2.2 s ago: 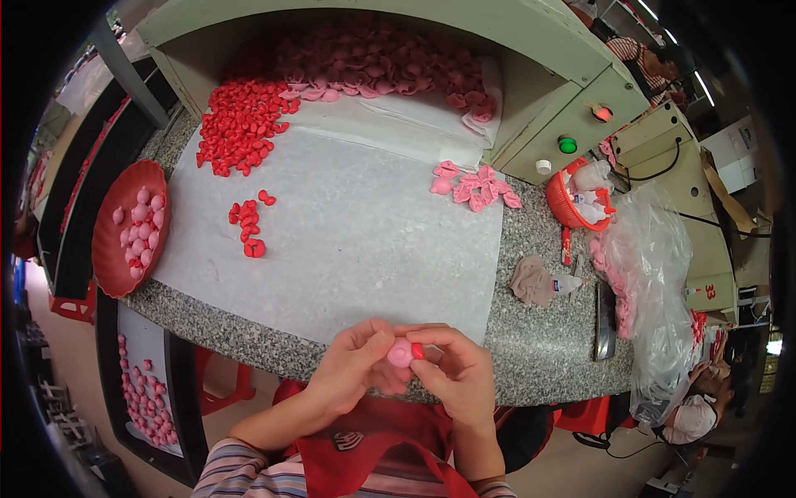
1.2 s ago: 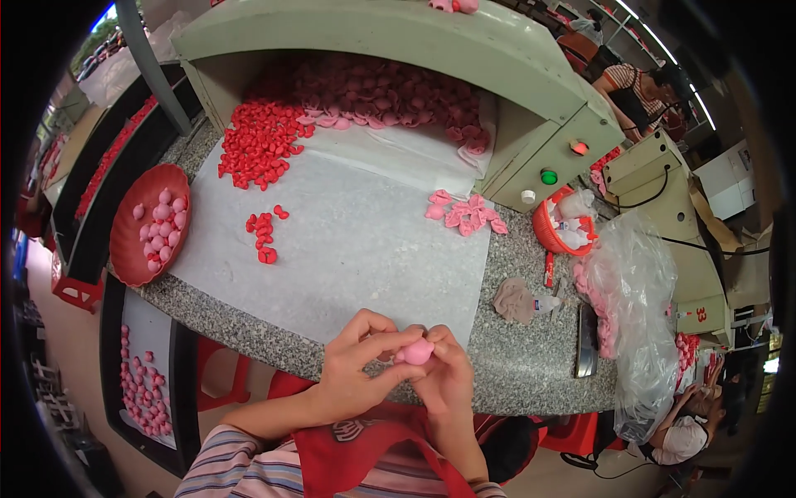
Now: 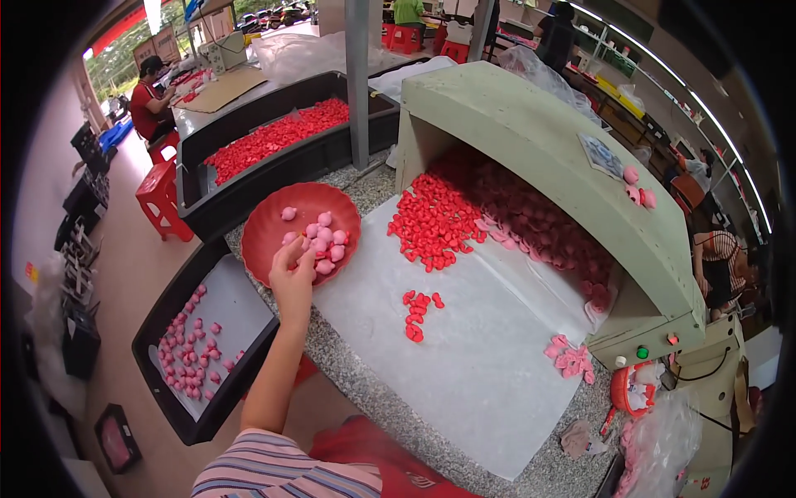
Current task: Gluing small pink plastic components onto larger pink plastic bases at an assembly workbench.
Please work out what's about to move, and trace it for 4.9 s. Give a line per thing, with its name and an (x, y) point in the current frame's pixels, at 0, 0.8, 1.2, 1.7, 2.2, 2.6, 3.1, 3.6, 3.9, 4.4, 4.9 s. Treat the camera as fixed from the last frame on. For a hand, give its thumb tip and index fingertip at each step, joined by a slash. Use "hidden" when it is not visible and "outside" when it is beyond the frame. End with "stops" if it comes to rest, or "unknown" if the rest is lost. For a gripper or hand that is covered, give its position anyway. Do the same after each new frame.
small red plastic piece: (414, 334) (414, 334) (414, 334) (414, 334) (414, 334) (414, 334) (439, 333) (516, 389) (519, 385) (520, 389) (542, 400)
left hand: (323, 257)/(323, 248) (389, 389)/(399, 353) (388, 364)/(392, 337) (397, 330)/(393, 307) (379, 332)/(375, 311) (406, 334)/(402, 312) (429, 341)/(435, 328) (513, 377)/(517, 369) (563, 245)/(560, 243) (555, 245)/(555, 236) (532, 318)/(548, 324)
right hand: (473, 422)/(472, 400) (467, 395)/(473, 384) (448, 433)/(456, 423) outside outside outside (573, 470)/(578, 466) (510, 400)/(523, 384) (512, 387)/(518, 378) (511, 390)/(516, 381) (541, 401)/(543, 388)

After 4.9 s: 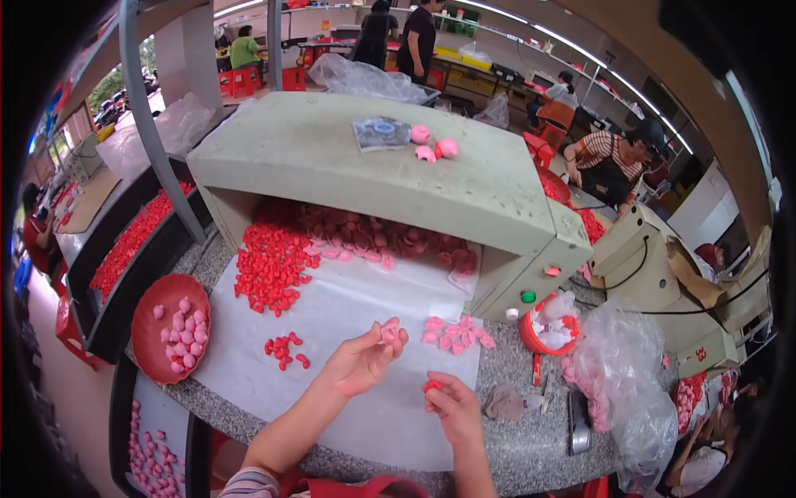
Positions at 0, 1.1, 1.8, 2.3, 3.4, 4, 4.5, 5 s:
small red plastic piece: (432, 388) (418, 416) (426, 418) (420, 417) (411, 416) (412, 418) (424, 398) (390, 413)
pink plastic shell piece: (391, 332) (409, 409) (413, 414) (410, 411) (402, 412) (401, 414) (413, 395) (394, 405)
left hand: (370, 321)/(390, 319) (400, 389)/(421, 400) (412, 418)/(417, 409) (407, 413)/(410, 407) (399, 412)/(406, 405) (404, 419)/(399, 413) (420, 362)/(426, 336) (428, 245)/(427, 238)
right hand: (432, 389)/(430, 376) (420, 426)/(426, 410) (408, 424)/(427, 415) (401, 422)/(421, 413) (403, 439)/(414, 417) (395, 421)/(413, 417) (406, 405)/(420, 396) (395, 415)/(394, 394)

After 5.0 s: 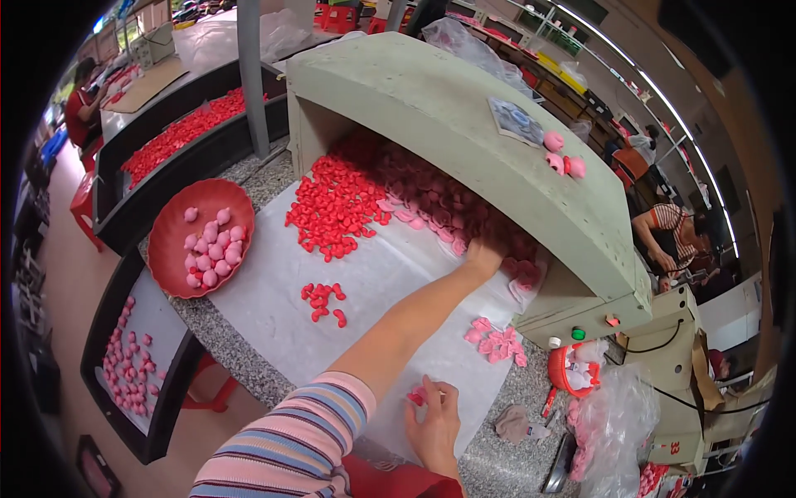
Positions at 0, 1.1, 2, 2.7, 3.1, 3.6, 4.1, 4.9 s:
small red plastic piece: hidden (472, 392) (456, 405) (452, 418) (453, 417) (448, 414) (452, 378) (422, 372)
pink plastic shell piece: hidden (443, 383) (444, 396) (441, 410) (442, 410) (436, 406) (445, 371) (426, 365)
left hand: (498, 242)/(498, 234) (429, 375)/(445, 358) (437, 403)/(449, 382) (438, 419)/(442, 407) (430, 410)/(434, 399) (429, 412)/(436, 399) (461, 348)/(472, 332) (504, 230)/(495, 223)
right hand: (416, 402)/(424, 381) (465, 402)/(469, 380) (452, 412)/(461, 400) (436, 418)/(453, 410) (431, 417)/(450, 407) (425, 411)/(444, 408) (437, 376)/(449, 371) (370, 334)/(371, 319)

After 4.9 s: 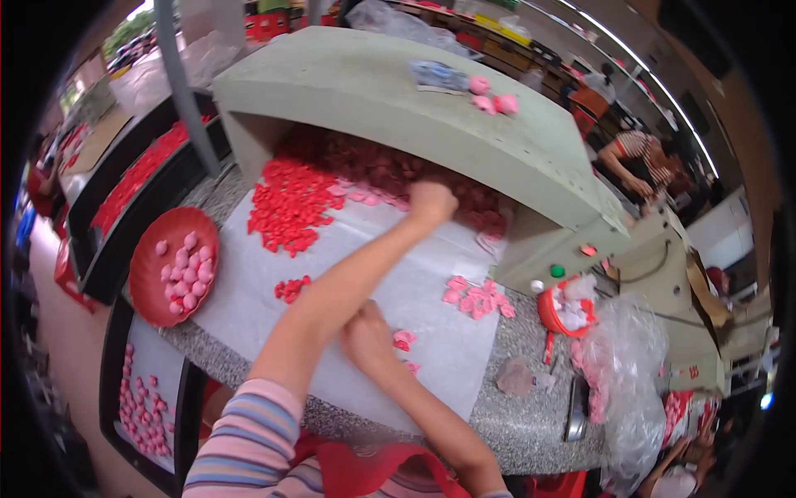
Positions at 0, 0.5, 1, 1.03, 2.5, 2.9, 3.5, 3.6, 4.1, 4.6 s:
small red plastic piece: hidden (360, 312) (465, 374) (466, 378) (439, 393) (435, 402) (395, 306) (390, 298) (374, 324) (374, 324)
pink plastic shell piece: hidden (323, 298) (423, 369) (428, 370) (422, 385) (416, 396) (395, 353) (392, 346) (379, 317) (379, 317)
left hand: (455, 188)/(445, 184) (313, 298)/(321, 281) (415, 368)/(425, 347) (418, 369)/(427, 347) (419, 392)/(419, 380) (415, 408)/(417, 392) (417, 230)/(414, 210) (428, 201)/(423, 189) (427, 171)/(422, 158) (424, 220)/(419, 216)
right hand: (346, 321)/(343, 306) (361, 312)/(357, 295) (454, 381)/(453, 367) (455, 383)/(455, 369) (415, 402)/(435, 390) (412, 400)/(426, 391) (391, 311)/(395, 302) (388, 301)/(392, 289) (319, 318)/(319, 300) (320, 326)/(321, 312)

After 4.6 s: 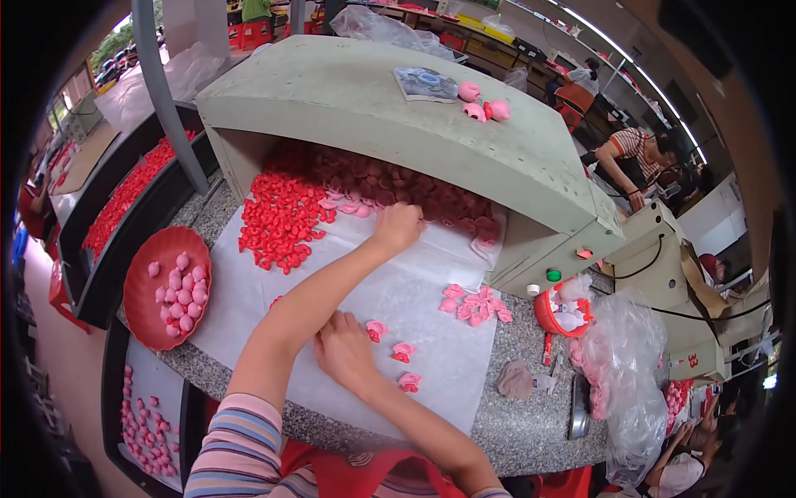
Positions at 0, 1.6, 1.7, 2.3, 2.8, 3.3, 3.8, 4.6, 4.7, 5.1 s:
small red plastic piece: hidden (424, 398) (423, 397) (427, 401) (419, 398) (411, 386) (405, 359) (396, 319) stops
pink plastic shell piece: hidden (409, 395) (409, 396) (416, 400) (409, 394) (401, 382) (401, 352) (400, 309) stops
small red plastic piece: hidden hidden hidden hidden hidden hidden hidden (343, 345) (372, 336) (390, 353)
pink plastic shell piece: hidden hidden hidden hidden hidden hidden hidden (318, 317) (342, 330) (377, 347)
left hand: (420, 226)/(415, 222) (409, 405)/(411, 378) (409, 406)/(411, 380) (410, 408)/(418, 392) (408, 395)/(410, 387) (400, 381)/(402, 375) (457, 215)/(457, 206) (301, 326)/(311, 302) (325, 342)/(331, 314) (377, 362)/(376, 335)
right hand: (319, 338)/(320, 324) (423, 409)/(433, 381) (421, 408)/(430, 383) (410, 412)/(430, 396) (398, 400)/(420, 391) (395, 382)/(410, 375) (404, 306)/(408, 294) (340, 332)/(338, 322) (368, 339)/(363, 329) (392, 367)/(395, 343)

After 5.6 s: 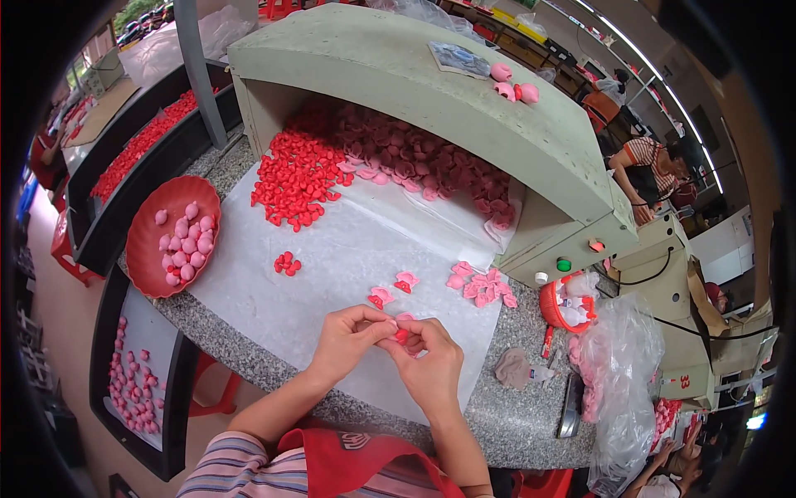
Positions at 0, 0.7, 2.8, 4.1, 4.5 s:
small red plastic piece: (400, 334) (395, 332) (383, 262) stops
pink plastic shell piece: (391, 327) (385, 323) (377, 255) stops
small red plastic piece: hidden hidden (299, 264) (475, 342) (441, 361)
pink plastic shell piece: hidden hidden hidden (442, 336) (431, 351)
left hand: (388, 323)/(390, 319) (384, 322)/(384, 317) (261, 446)/(278, 448) (436, 334)/(451, 325) (424, 361)/(440, 334)
right hand: (387, 339)/(402, 324) (382, 331)/(397, 325) (306, 273)/(304, 257) (470, 353)/(473, 333) (439, 371)/(450, 352)

